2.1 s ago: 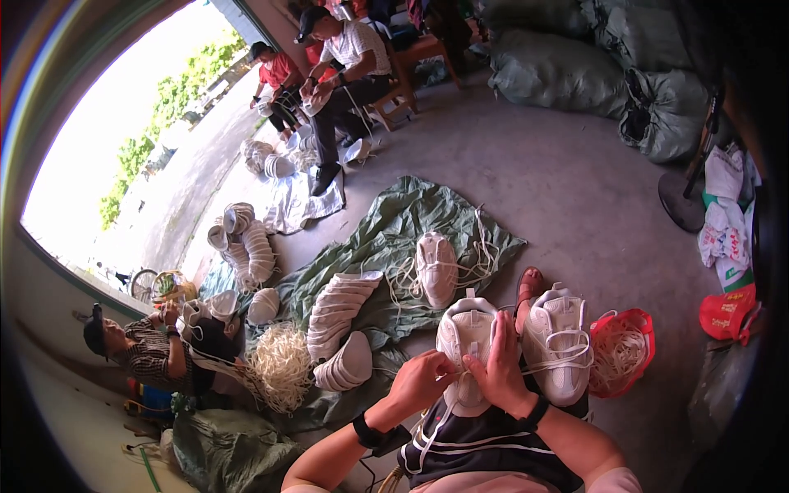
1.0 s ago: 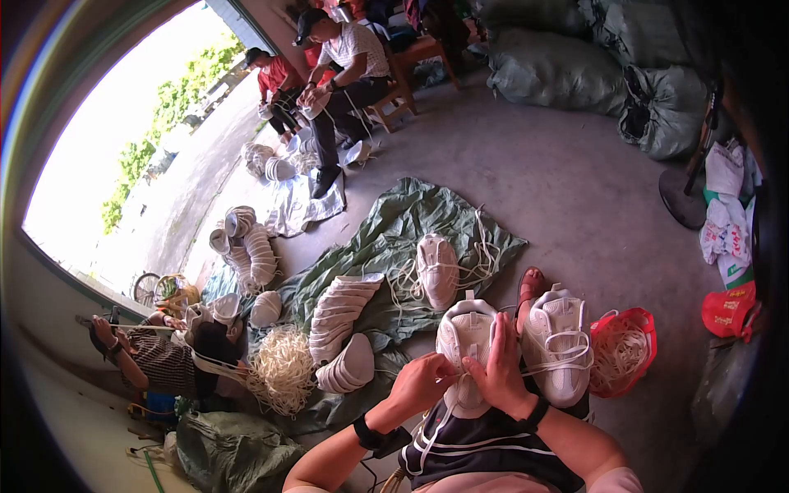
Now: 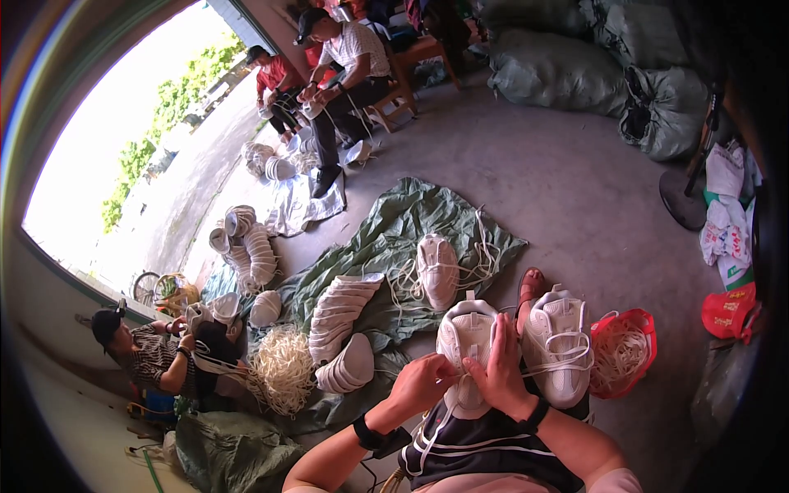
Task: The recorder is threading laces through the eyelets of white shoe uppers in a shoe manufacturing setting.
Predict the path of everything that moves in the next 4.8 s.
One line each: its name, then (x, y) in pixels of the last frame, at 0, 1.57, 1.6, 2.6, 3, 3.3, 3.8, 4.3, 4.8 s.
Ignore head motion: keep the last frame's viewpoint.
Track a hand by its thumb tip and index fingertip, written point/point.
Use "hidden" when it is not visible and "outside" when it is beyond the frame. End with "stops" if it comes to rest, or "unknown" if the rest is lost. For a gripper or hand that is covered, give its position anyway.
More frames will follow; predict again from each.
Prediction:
white shoe upper: (469, 351) (472, 358) (473, 358) (471, 341) (477, 342) (480, 346) (489, 352) (493, 363) (492, 367)
white shoelace: (457, 383) (460, 388) (460, 390) (462, 367) (465, 371) (469, 378) (478, 389) (483, 402) (477, 406)
left hand: (460, 376)/(453, 372) (463, 382)/(456, 377) (463, 382)/(457, 377) (460, 361)/(464, 349) (464, 363)/(478, 344) (468, 372)/(485, 354) (478, 385)/(492, 368) (483, 386)/(483, 381) (482, 384)/(481, 382)
right hand: (472, 360)/(506, 313) (475, 366)/(507, 322) (475, 365)/(508, 322) (477, 342)/(502, 308) (478, 345)/(505, 309) (483, 353)/(509, 315) (487, 357)/(516, 322) (492, 365)/(519, 332) (487, 374)/(519, 337)

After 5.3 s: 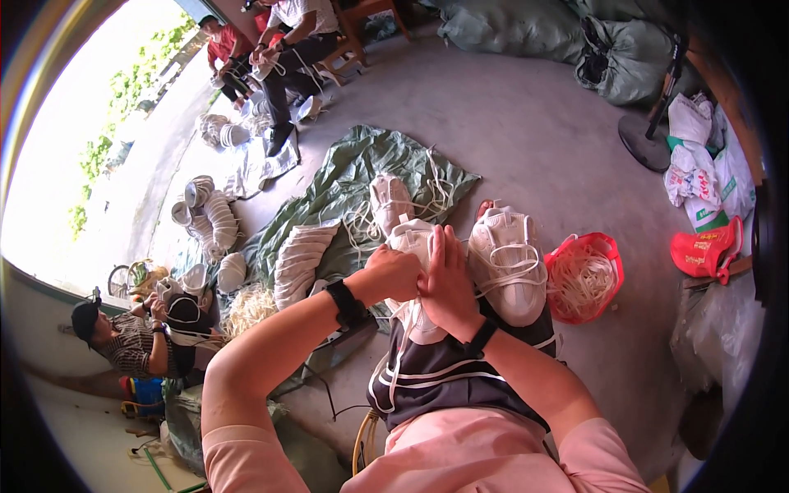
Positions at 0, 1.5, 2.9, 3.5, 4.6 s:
white shoe upper: (419, 269) (411, 260) (374, 243) (368, 244) (360, 246)
white shoelace: (408, 316) (402, 305) (374, 269) (369, 266) (358, 265)
left hand: (412, 288)/(418, 289) (410, 280)/(404, 277) (372, 271)/(369, 267) (368, 265)/(367, 273) (363, 263)/(361, 274)
right hand: (421, 270)/(444, 227) (415, 259)/(436, 221) (383, 251)/(372, 229) (375, 248)/(366, 239) (365, 254)/(372, 246)

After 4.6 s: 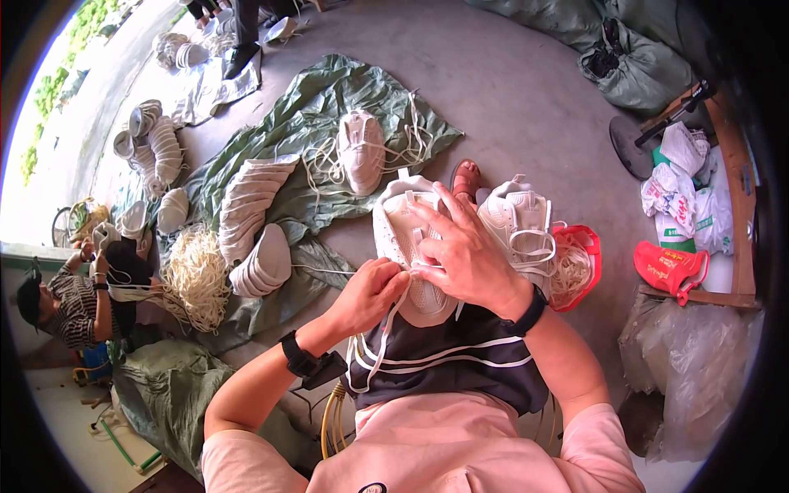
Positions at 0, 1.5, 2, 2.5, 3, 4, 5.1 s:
white shoe upper: (409, 246) (435, 248) (437, 249) (430, 243) stops
white shoelace: (406, 279) (493, 243) (460, 263) (432, 266) (414, 261) (436, 257) (456, 241)
left hand: (411, 274)/(401, 287) (428, 272)/(418, 295) (435, 294)/(421, 294) (414, 282)/(411, 284) (370, 271)/(376, 265) (415, 274)/(413, 267) (404, 264)/(400, 267)
right hand: (424, 267)/(436, 254) (689, 203)/(679, 201) (493, 269)/(483, 249) (458, 255)/(471, 251) (444, 248)/(464, 240) (452, 253)/(467, 244) (532, 179)/(538, 204)

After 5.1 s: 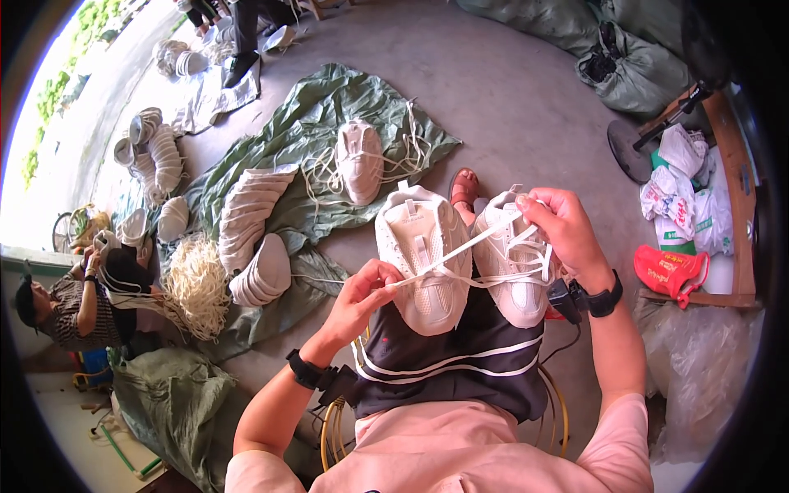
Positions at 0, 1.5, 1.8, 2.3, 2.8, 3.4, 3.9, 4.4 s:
white shoelace: (449, 261) (459, 243) (453, 242) (453, 236) (462, 234) (469, 230) (468, 232) (479, 229)
left hand: (399, 284)/(395, 286) (407, 284)/(404, 276) (406, 282)/(408, 261) (423, 273)/(425, 259) (417, 265)/(414, 264) (363, 297)/(356, 289) (442, 281)/(407, 207) (444, 279)/(435, 210)
right hand: (524, 199)/(529, 224) (566, 146)/(559, 165) (553, 166)/(533, 171) (544, 174)/(524, 174) (552, 177)/(533, 177) (559, 179)/(544, 180) (565, 162)/(551, 182) (580, 139)/(576, 157)

